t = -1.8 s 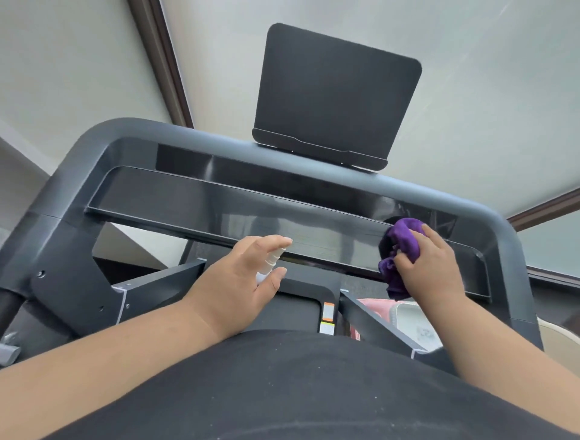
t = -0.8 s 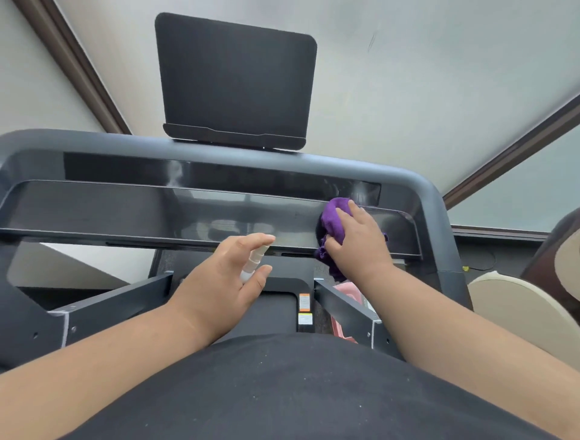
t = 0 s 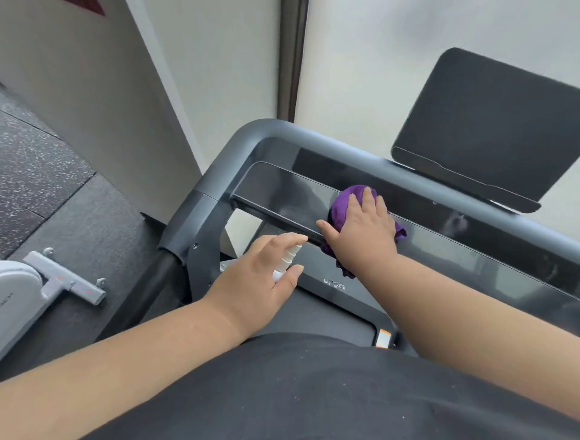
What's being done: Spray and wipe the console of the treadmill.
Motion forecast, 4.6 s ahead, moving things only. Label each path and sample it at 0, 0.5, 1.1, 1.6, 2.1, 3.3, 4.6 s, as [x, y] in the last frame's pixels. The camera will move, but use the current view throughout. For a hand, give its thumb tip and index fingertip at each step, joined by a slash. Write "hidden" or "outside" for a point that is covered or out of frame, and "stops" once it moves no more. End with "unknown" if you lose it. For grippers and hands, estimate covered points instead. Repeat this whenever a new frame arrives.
purple cloth: [348, 212] [263, 182] [241, 233] [280, 209] [254, 141] [156, 220] [172, 209]
small white spray bottle: [285, 263] [191, 262] [194, 250] [213, 221] [176, 238] [158, 261] [168, 243]
left hand: [298, 271]/[304, 238] [207, 266]/[207, 235] [212, 256]/[209, 222] [227, 228]/[219, 195] [192, 236]/[178, 208] [175, 260]/[159, 232] [183, 240]/[174, 214]
right hand: [318, 220]/[354, 195] [246, 215]/[268, 165] [241, 255]/[231, 227] [278, 218]/[264, 199] [254, 155]/[244, 134] [158, 250]/[161, 241] [190, 238]/[175, 227]

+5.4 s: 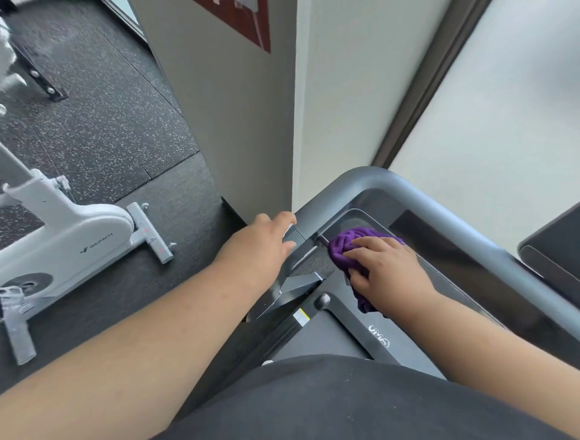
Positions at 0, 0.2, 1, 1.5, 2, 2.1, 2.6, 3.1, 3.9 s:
purple cloth: [348, 253] [349, 250] [382, 255] [372, 185] [264, 243] [292, 221] [235, 278] [320, 205] [250, 260]
small white spray bottle: hidden hidden hidden [328, 243] [244, 256] [236, 255] [204, 252] [191, 240] [181, 258]
left hand: [291, 239]/[287, 220] [320, 219]/[318, 197] [396, 188]/[396, 167] [345, 250]/[340, 219] [262, 252]/[246, 231] [255, 251]/[238, 229] [219, 245]/[207, 227] [195, 236]/[199, 216] [185, 254]/[189, 233]
right hand: [354, 276]/[348, 261] [345, 293]/[349, 263] [394, 273]/[380, 251] [370, 190]/[369, 163] [280, 259]/[264, 237] [303, 233]/[291, 213] [256, 295]/[233, 275] [323, 206]/[317, 190] [266, 282]/[248, 254]

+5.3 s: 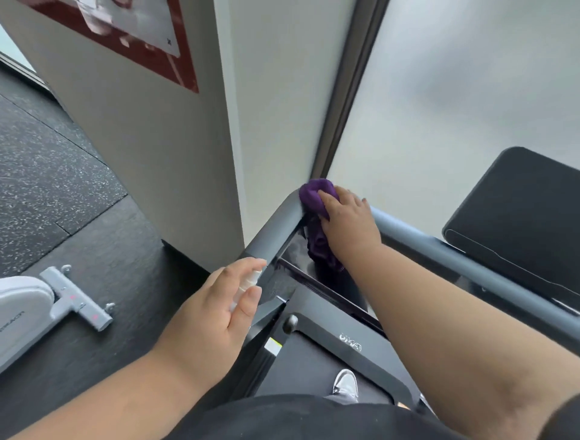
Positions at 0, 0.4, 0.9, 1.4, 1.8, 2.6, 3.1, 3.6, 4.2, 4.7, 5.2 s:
purple cloth: [316, 210] [308, 211] [270, 220] [344, 219] [389, 293] [476, 332] [485, 361] [509, 388] outside [459, 267] [449, 272]
small white spray bottle: [246, 288] [238, 294] [250, 280] [297, 281] [372, 312] [458, 266] hidden hidden [558, 317] [481, 300] [403, 259]
left hand: [256, 291]/[269, 263] [250, 300]/[262, 271] [262, 284]/[272, 259] [308, 287]/[321, 263] [382, 324]/[404, 302] [463, 273]/[466, 249] [525, 303]/[536, 285] outside [567, 328]/[576, 297] [489, 313]/[500, 283] [415, 271]/[423, 244]
right hand: [325, 214]/[322, 190] [308, 229]/[311, 194] [267, 238]/[264, 218] [344, 234]/[342, 210] [393, 301]/[387, 276] [472, 366]/[467, 328] [483, 399]/[474, 335] [515, 406]/[515, 383] outside [455, 307]/[453, 266] [449, 302]/[449, 267]

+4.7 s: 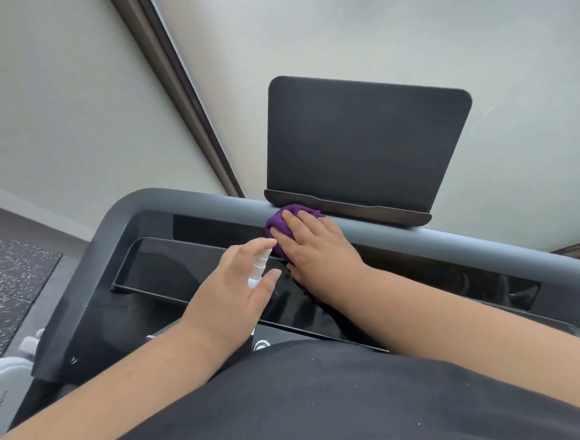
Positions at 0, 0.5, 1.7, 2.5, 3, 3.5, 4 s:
purple cloth: [285, 224] [282, 231] [269, 224] [319, 235] [214, 208] [260, 215] [425, 250]
small white spray bottle: [258, 269] [182, 255] [194, 256] [221, 265] [185, 259] [240, 263] [382, 292]
left hand: [274, 277]/[274, 243] [197, 262]/[201, 230] [205, 262]/[212, 230] [231, 273]/[244, 244] [197, 266]/[205, 235] [253, 272]/[265, 240] [394, 308]/[413, 274]
right hand: [291, 266]/[278, 226] [289, 261]/[279, 227] [273, 261]/[268, 221] [316, 262]/[324, 228] [205, 247]/[204, 206] [260, 250]/[257, 220] [413, 272]/[427, 238]

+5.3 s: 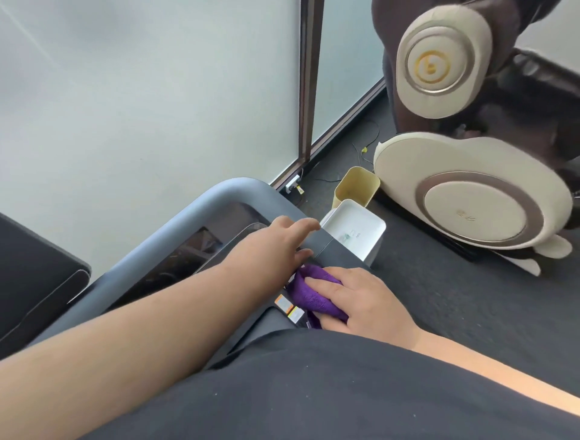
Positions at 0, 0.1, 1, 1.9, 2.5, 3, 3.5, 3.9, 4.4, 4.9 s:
purple cloth: [313, 293] [316, 292] [285, 286] [328, 260] [243, 205] [195, 230] [168, 251] [243, 205] [270, 220] [289, 238]
small white spray bottle: hidden hidden hidden [243, 267] [216, 300] [190, 315] [177, 311] [185, 303] [229, 280] [245, 269]
left hand: [308, 248]/[313, 223] [308, 249]/[312, 225] [233, 198]/[226, 175] [258, 274]/[249, 243] [230, 304]/[220, 270] [207, 314]/[194, 279] [197, 304]/[178, 272] [206, 300]/[190, 267] [250, 280]/[238, 247] [263, 271]/[255, 238]
right hand: [317, 311]/[306, 277] [321, 312]/[312, 279] [294, 300]/[275, 271] [307, 281]/[329, 216] [228, 215]/[221, 169] [183, 221]/[167, 202] [180, 266]/[149, 237] [225, 198]/[233, 171] [257, 230]/[267, 179] [274, 240]/[286, 193]

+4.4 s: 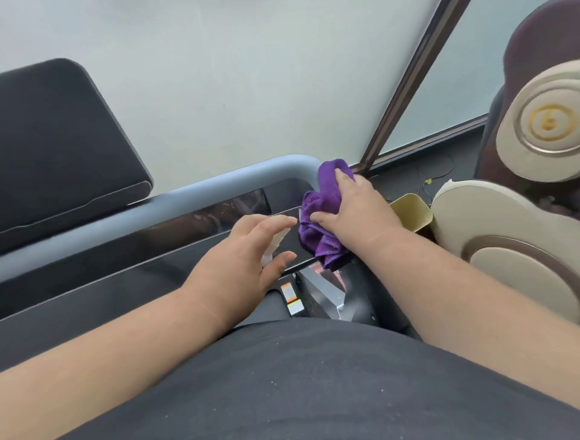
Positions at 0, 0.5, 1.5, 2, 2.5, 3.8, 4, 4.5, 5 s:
purple cloth: [324, 209] [336, 234] [343, 242] [354, 261] [297, 182] [298, 187] [258, 167] [314, 195] [353, 268]
small white spray bottle: [273, 247] [290, 243] [319, 267] [299, 246] [265, 244] [228, 252] [226, 253] [234, 258] [243, 316]
left hand: [292, 256]/[294, 220] [307, 253]/[312, 219] [332, 284]/[348, 250] [316, 260]/[326, 225] [286, 252]/[286, 217] [249, 256]/[244, 218] [246, 257]/[241, 219] [254, 264]/[256, 226] [262, 337]/[275, 298]
right hand: [310, 213]/[338, 169] [322, 229]/[351, 189] [331, 236]/[362, 202] [338, 256]/[372, 217] [290, 172]/[301, 139] [297, 176]/[303, 152] [253, 163]/[256, 130] [307, 183]/[324, 167] [341, 268]/[367, 245]

